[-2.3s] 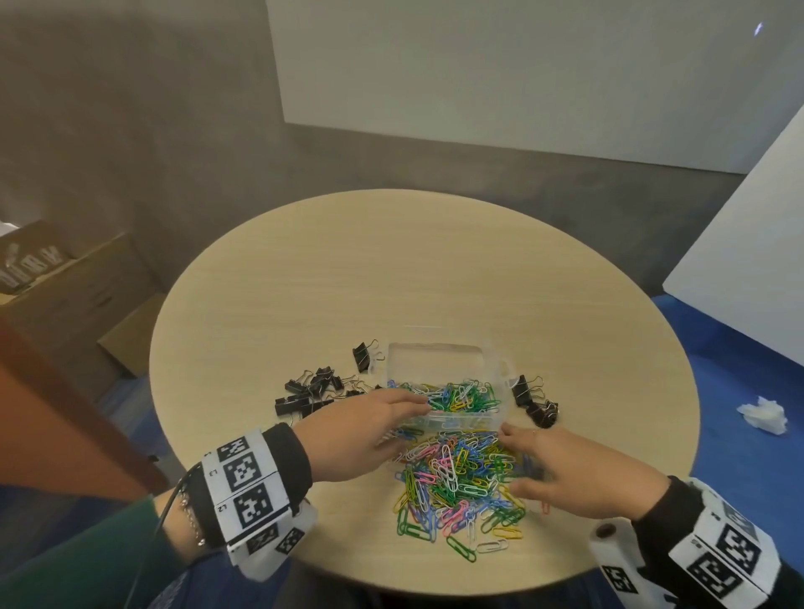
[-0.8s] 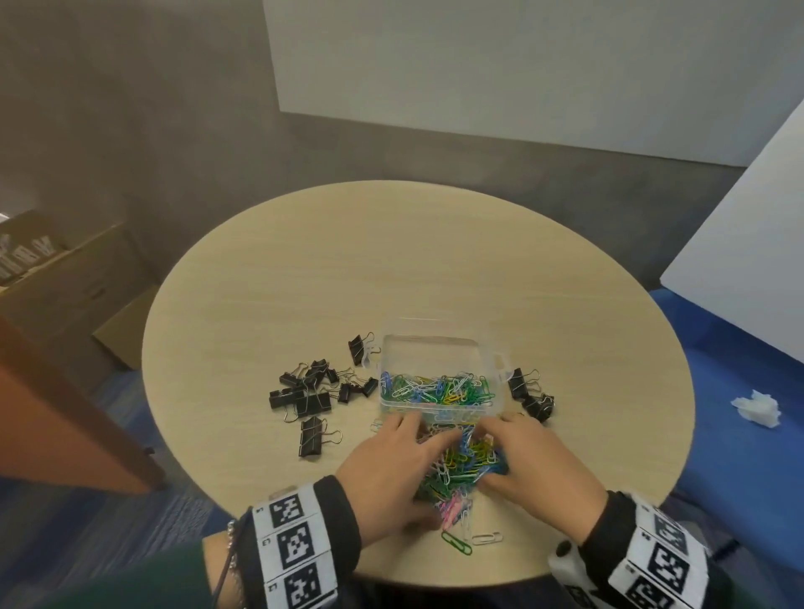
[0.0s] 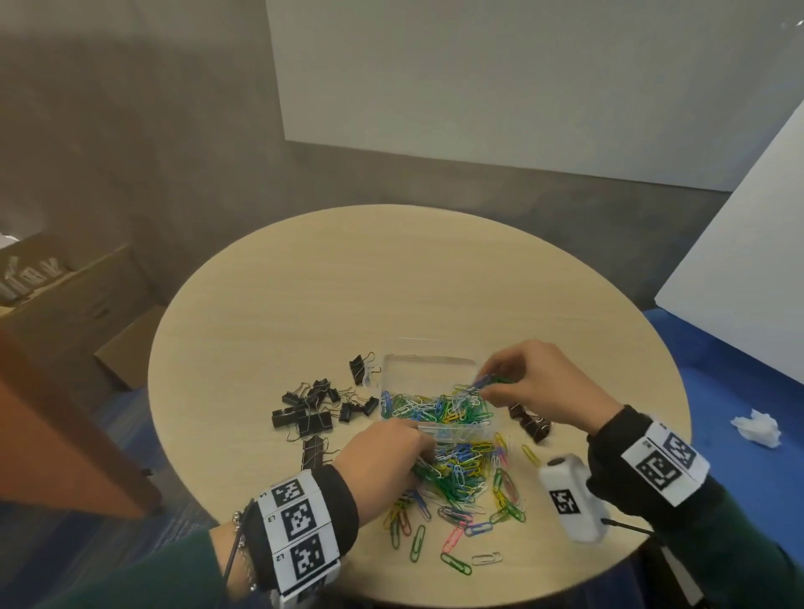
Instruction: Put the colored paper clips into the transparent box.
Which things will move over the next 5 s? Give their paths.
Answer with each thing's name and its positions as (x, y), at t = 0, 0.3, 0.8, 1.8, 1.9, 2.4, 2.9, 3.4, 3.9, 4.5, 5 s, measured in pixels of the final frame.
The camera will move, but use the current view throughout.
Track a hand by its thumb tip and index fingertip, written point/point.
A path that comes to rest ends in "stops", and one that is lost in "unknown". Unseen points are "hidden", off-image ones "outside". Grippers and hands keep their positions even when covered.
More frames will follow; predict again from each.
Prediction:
small bunch of colored paper clips: (423, 466) (414, 455) (430, 381) hidden hidden hidden hidden hidden hidden hidden hidden
left hand: (419, 468)/(438, 452) (420, 462)/(436, 445) (433, 383)/(443, 377) (367, 514)/(433, 447) (369, 499)/(430, 435) (404, 475)/(447, 425) (417, 484)/(423, 419) (443, 531)/(452, 445) (426, 465)/(434, 453) (441, 436)/(437, 432) (470, 388)/(466, 365)
right hand: (479, 394)/(475, 386) (485, 392)/(475, 375) (500, 390)/(493, 384) (503, 506)/(489, 501) (497, 494)/(471, 469) (474, 479)/(443, 434) (525, 491)/(512, 424) (476, 527)/(463, 447) (476, 463)/(476, 458) (493, 379)/(481, 374) (504, 372)/(490, 374)

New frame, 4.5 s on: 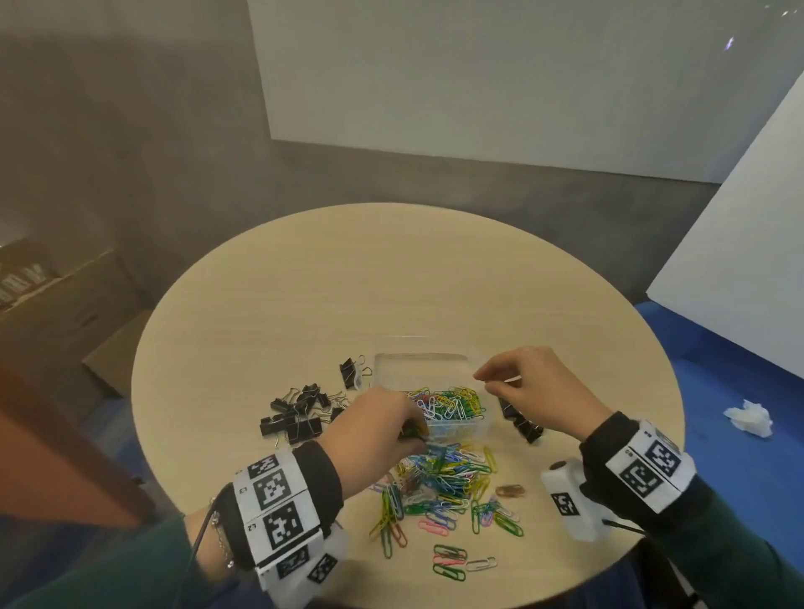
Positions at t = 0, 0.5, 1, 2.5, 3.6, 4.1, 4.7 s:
pile of colored paper clips: (445, 480) (445, 480) (445, 480) (435, 497) (444, 482) (449, 470) (445, 479)
left hand: (432, 440)/(428, 436) (462, 390)/(457, 367) (427, 400)/(415, 398) (435, 517)/(437, 435) (437, 517)/(434, 455) (417, 460)/(427, 453) (425, 465)/(431, 452)
right hand: (484, 381)/(473, 376) (495, 373)/(481, 375) (488, 387)/(465, 397) (432, 487)/(417, 450) (443, 504)/(435, 458) (465, 462)/(457, 441) (455, 387)/(442, 367)

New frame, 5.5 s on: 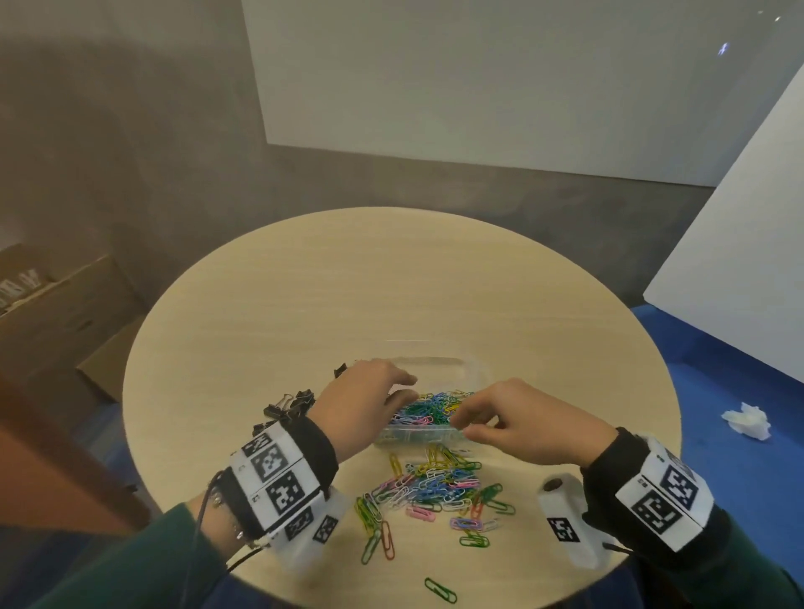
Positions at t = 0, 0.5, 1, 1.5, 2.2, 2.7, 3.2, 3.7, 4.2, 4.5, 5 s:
pile of colored paper clips: (435, 488) (437, 503) (436, 499) (439, 497) (448, 502) (448, 502) (450, 504) (442, 504) (432, 506) (432, 502) (440, 492)
left hand: (419, 389)/(418, 376) (413, 523)/(421, 468) (379, 557)/(387, 471) (437, 543)/(435, 467) (411, 477)/(424, 472) (424, 395)/(424, 395) (435, 492)/(442, 445) (434, 510)/(448, 447) (395, 549)/(405, 475) (416, 562)/(412, 445) (432, 535)/(424, 458)
right hand: (460, 426)/(445, 421) (437, 476)/(416, 448) (491, 517)/(469, 438) (453, 495)/(437, 468) (459, 401)/(453, 395) (474, 411)/(468, 412) (471, 542)/(464, 456) (457, 520)/(437, 466) (457, 569)/(448, 477) (445, 596)/(457, 433) (428, 539)/(435, 447)

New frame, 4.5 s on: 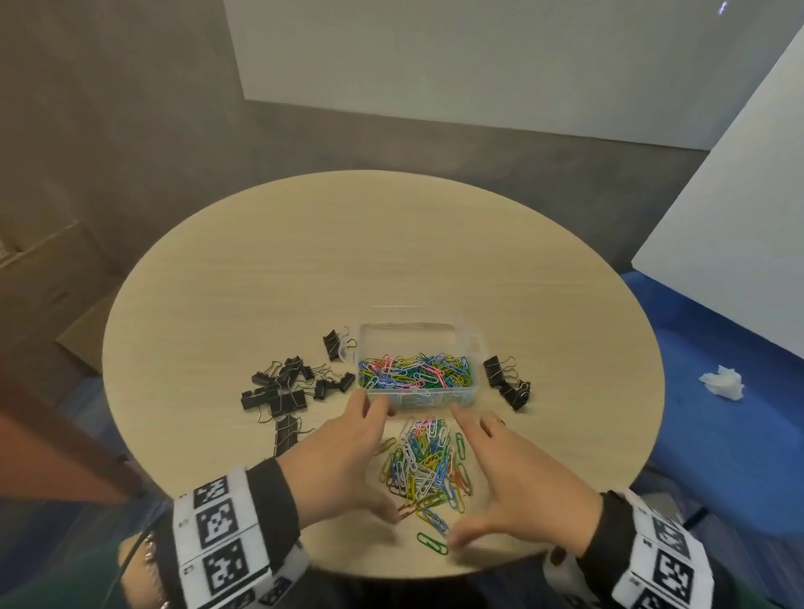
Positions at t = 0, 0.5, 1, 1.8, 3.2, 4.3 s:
pile of colored paper clips: (425, 462) (432, 453) (435, 445) (428, 456) (428, 454) (435, 452)
left hand: (409, 519)/(404, 408) (424, 493)/(416, 421) (410, 435)/(415, 428) (414, 374)/(427, 351) (423, 489)/(424, 402) (404, 436)/(414, 425)
right hand: (437, 549)/(448, 396) (420, 497)/(427, 411) (445, 445)/(442, 430) (458, 363)/(428, 349) (442, 490)/(454, 420) (453, 428)/(454, 419)

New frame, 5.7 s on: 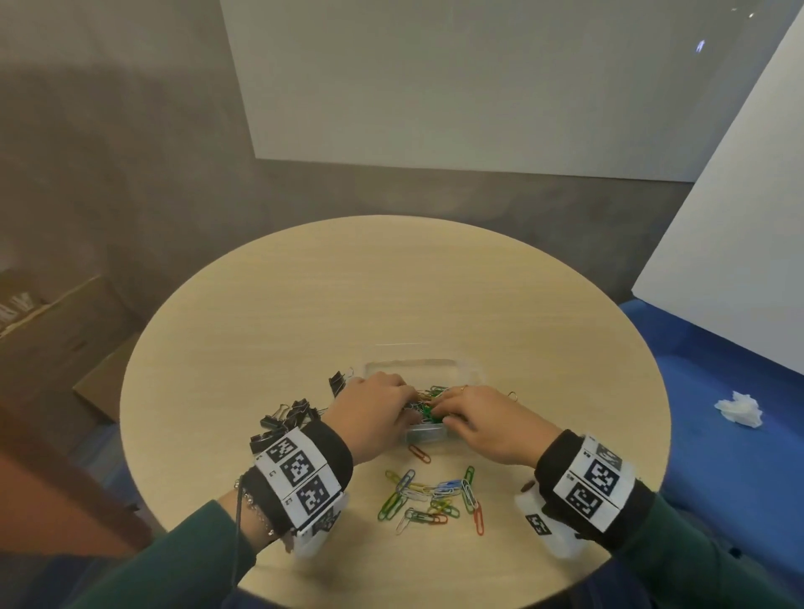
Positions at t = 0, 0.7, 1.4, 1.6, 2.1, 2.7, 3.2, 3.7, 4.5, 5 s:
pile of colored paper clips: (431, 497) (419, 499) (410, 505) (409, 503) (432, 502) (420, 503) stops
left hand: (420, 408)/(421, 396) (394, 511)/(400, 475) (387, 512)/(402, 477) (387, 513)/(403, 476) (384, 518)/(397, 479) (386, 517)/(401, 476) (386, 517)/(401, 475) (388, 517)/(401, 476) (401, 510)/(396, 485) (389, 495)/(394, 492)
right hand: (442, 414)/(428, 415) (430, 507)/(401, 459) (430, 501)/(424, 491) (430, 491)/(424, 487) (449, 412)/(441, 388) (442, 511)/(439, 480) (464, 444)/(454, 448) (451, 443)/(438, 429) (437, 512)/(431, 500) (445, 494)/(435, 495)

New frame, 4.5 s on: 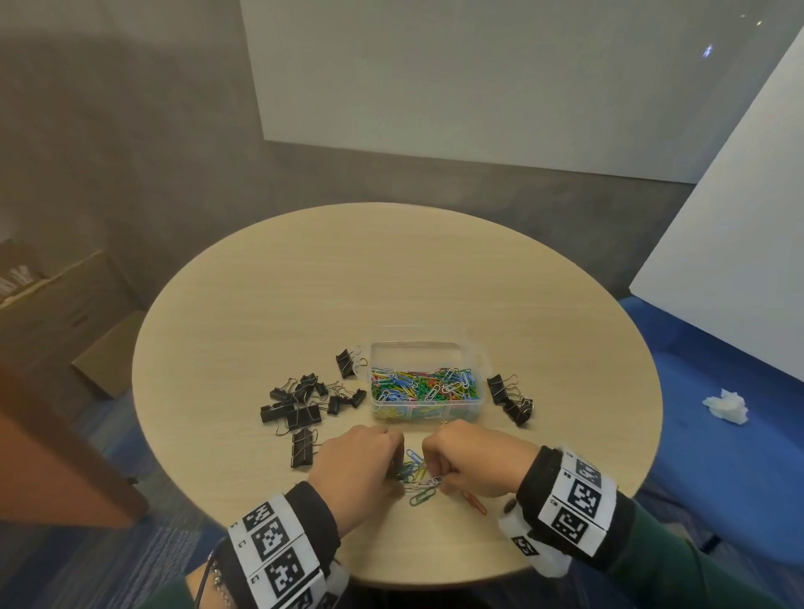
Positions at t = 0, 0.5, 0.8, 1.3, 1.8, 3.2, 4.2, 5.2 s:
pile of colored paper clips: (418, 475) (419, 475) (419, 479) (419, 479) (419, 479) (413, 491) (441, 370) hidden
few green and yellow paper clips: hidden hidden (400, 478) (399, 481) (398, 480) (387, 472) (387, 472) (416, 359)
left hand: (406, 479)/(401, 455) (394, 464)/(399, 462) (391, 467)/(398, 458) (391, 468)/(399, 461) (388, 470)/(396, 462) (379, 465)/(385, 456) (374, 464)/(387, 459) (400, 362)/(422, 351)
right hand: (439, 482)/(433, 472) (447, 466)/(437, 467) (454, 390)/(451, 388) (471, 504)/(471, 489) (446, 396)/(446, 396) (423, 492)/(420, 483) (445, 378)/(441, 366) (446, 447)/(453, 444)

